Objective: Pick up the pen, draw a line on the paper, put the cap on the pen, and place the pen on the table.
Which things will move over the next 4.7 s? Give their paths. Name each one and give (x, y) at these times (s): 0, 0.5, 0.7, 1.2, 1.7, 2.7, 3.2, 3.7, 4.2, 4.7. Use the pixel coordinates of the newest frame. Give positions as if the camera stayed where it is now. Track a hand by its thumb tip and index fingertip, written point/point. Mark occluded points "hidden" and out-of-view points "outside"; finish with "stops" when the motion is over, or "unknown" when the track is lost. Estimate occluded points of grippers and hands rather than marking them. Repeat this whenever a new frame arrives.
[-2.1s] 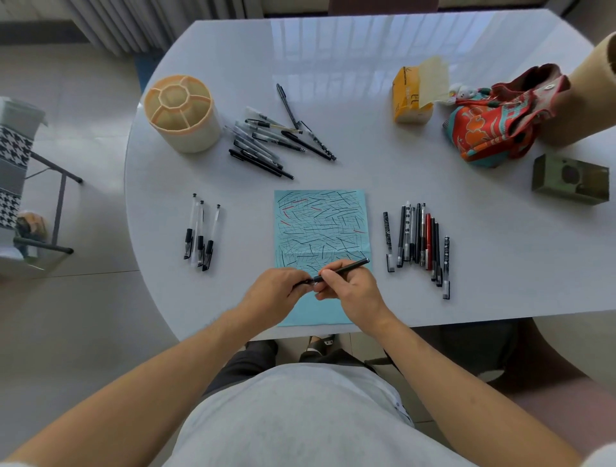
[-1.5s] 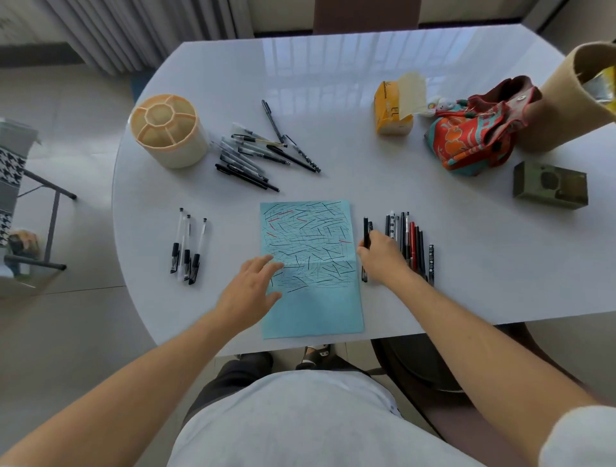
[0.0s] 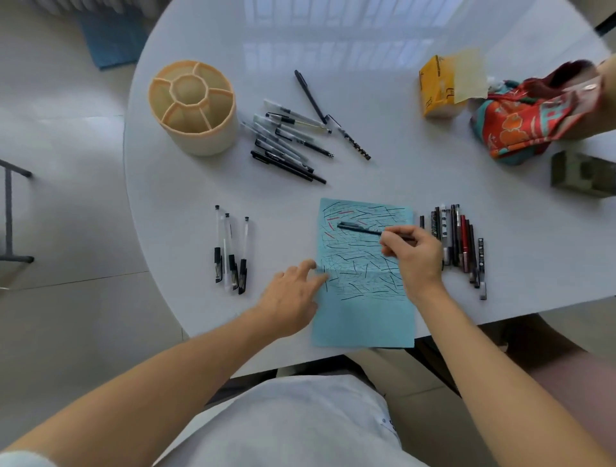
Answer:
black pen: (373, 231) (396, 289) (406, 289) (462, 260) (406, 293) (439, 307) (457, 296) (458, 255) (476, 260) (476, 260)
left hand: (315, 299)/(326, 270) (348, 292)/(345, 299) (345, 294)/(337, 302) (328, 299)/(330, 286) (331, 302)/(332, 294) (364, 296)/(356, 293) (378, 294)/(372, 300) (330, 290)/(336, 264) (311, 291)/(323, 263) (309, 290)/(315, 272)
right hand: (383, 237)/(384, 233) (376, 281)/(372, 280) (380, 275)/(370, 283) (415, 246)/(410, 245) (363, 283)/(357, 278) (378, 286)/(378, 286) (384, 276)/(383, 282) (412, 238)/(416, 228) (393, 189)/(393, 183) (375, 165)/(374, 166)

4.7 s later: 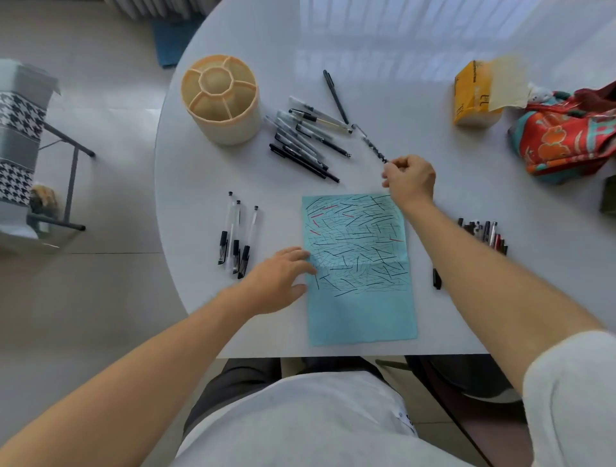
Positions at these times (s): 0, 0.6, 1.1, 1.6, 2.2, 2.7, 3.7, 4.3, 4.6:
black pen with white spots: (372, 145) (375, 303) (442, 285) (436, 259) (451, 260) (411, 284) (407, 264) (441, 247) (441, 247)
left hand: (305, 285)/(315, 269) (343, 304)/(337, 306) (320, 297)/(309, 300) (338, 301)/(337, 292) (340, 298)/(339, 289) (359, 291)/(353, 285) (366, 282)/(362, 277) (313, 272)/(325, 248) (307, 271)/(319, 250)
right hand: (391, 168)/(391, 170) (403, 305)/(406, 302) (420, 278)/(411, 285) (420, 255)/(417, 252) (437, 259)/(435, 256) (402, 277)/(396, 280) (407, 253)/(400, 260) (410, 220)/(413, 209) (331, 181)/(335, 174)

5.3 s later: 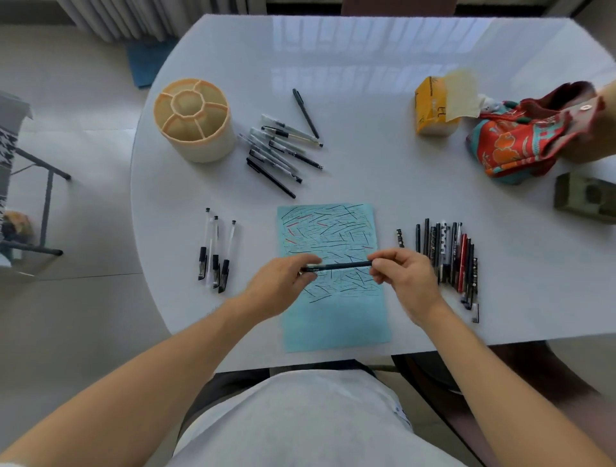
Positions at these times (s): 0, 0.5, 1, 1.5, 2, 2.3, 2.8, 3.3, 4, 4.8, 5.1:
black pen with clear cap: (337, 266) (395, 283) (394, 260) (399, 250) (385, 276) (364, 277) (260, 242) (239, 247) stops
black pen: (271, 178) (271, 178) (271, 178) (271, 178) (271, 178) (271, 178) (271, 178) (272, 176) (351, 288) (362, 271) (381, 274)
left hand: (313, 273)/(318, 262) (334, 291)/(326, 297) (316, 299)/(318, 289) (315, 298)/(316, 291) (329, 289)/(326, 283) (331, 287)/(331, 294) (255, 268)/(243, 289) (236, 272)/(219, 288) (332, 305)/(320, 309) (311, 304)/(305, 300) (312, 301)/(306, 299)
right hand: (374, 264)/(369, 261) (381, 277)/(374, 284) (381, 259)/(376, 258) (391, 249)/(383, 252) (373, 276)/(371, 279) (351, 277)/(350, 280) (297, 205)/(300, 209) (295, 188)/(297, 191) (355, 287)/(350, 289) (361, 274)/(357, 271) (381, 276)/(374, 275)

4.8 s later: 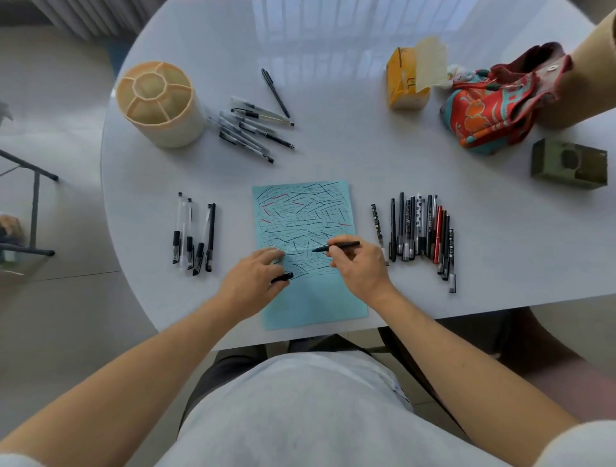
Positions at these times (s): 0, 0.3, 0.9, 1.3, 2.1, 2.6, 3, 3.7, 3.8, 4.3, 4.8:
black pen: (336, 246) (355, 248) (330, 260) (336, 248) (370, 216) stops
clear pen with black ends: (247, 147) (247, 147) (247, 147) (247, 147) (247, 147) (244, 162) (289, 246) (372, 252) (355, 262) (289, 283) (310, 275)
left hand: (286, 281)/(281, 278) (286, 278)/(282, 277) (304, 272)/(294, 275) (318, 268)/(307, 271) (255, 260)/(266, 250) (230, 233)/(244, 226) (270, 258)/(275, 253) (259, 280)/(248, 291) (267, 286)/(265, 287) (268, 304)/(271, 296) (270, 295)/(272, 289)
right hand: (332, 249)/(328, 245) (352, 249)/(346, 248) (334, 257)/(332, 256) (334, 244)/(332, 248) (296, 172)/(299, 165) (275, 173)/(278, 171) (324, 252)/(328, 243) (357, 251)/(353, 256) (339, 264)/(335, 267) (283, 284)/(279, 282) (306, 273)/(304, 274)

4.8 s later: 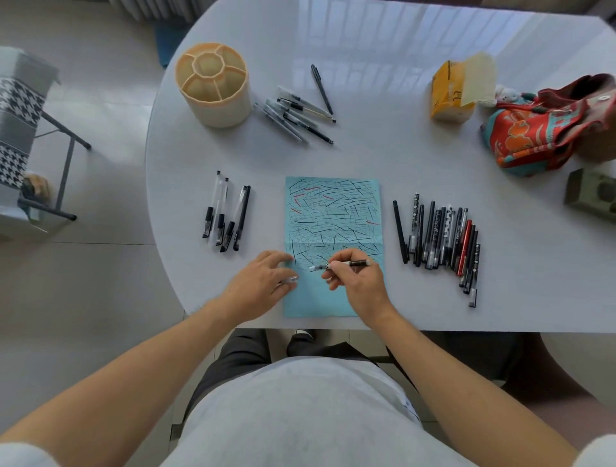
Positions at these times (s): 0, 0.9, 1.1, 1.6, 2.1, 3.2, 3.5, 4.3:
clear pen with black ends: (340, 265) (375, 230) (395, 231) hidden hidden (410, 219) stops
light gray pen: (287, 118) (287, 118) (287, 118) (287, 118) (304, 125) (388, 253) (322, 263) (339, 261)
left hand: (294, 282)/(295, 277) (327, 258)/(324, 239) (296, 251)/(299, 230) (280, 250)/(293, 229) (275, 239)/(293, 227) (271, 264)/(272, 264) (282, 289)/(282, 288) (290, 278)/(289, 275)
right hand: (333, 264)/(331, 265) (377, 216)/(372, 225) (389, 221)/(391, 219) (328, 160)/(327, 153) (328, 149)/(326, 151) (369, 249)/(361, 256) (307, 266)/(309, 266) (326, 263)/(327, 264)

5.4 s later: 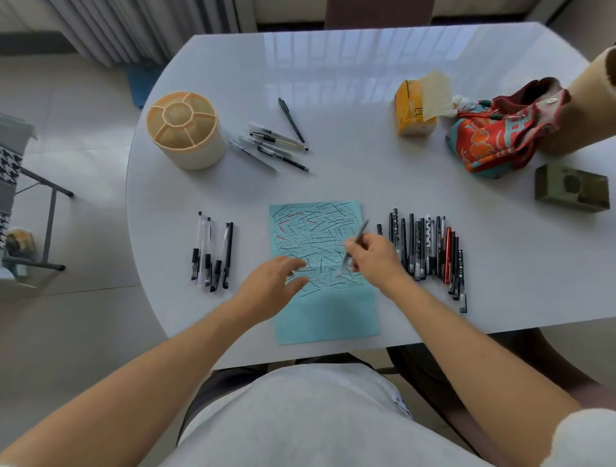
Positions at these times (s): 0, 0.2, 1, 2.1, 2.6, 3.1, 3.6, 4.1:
light gray pen: (352, 247) (374, 242) (368, 255) stops
black pen with white print: (284, 159) (284, 159) (284, 161) (375, 278) (303, 293) (311, 292) (317, 287) (315, 279)
left hand: (305, 276)/(304, 264) (280, 280)/(284, 257) (268, 280)/(282, 254) (276, 299)/(274, 304) (281, 320)/(275, 324) (279, 321)/(274, 327) (284, 305)/(284, 302) (285, 297)/(284, 301)
right hand: (346, 243)/(346, 249) (374, 248)/(375, 242) (308, 174)/(309, 176) (367, 274)/(360, 280) (293, 296)/(289, 293) (304, 295)/(300, 297) (315, 286)/(315, 287) (313, 276)/(313, 278)

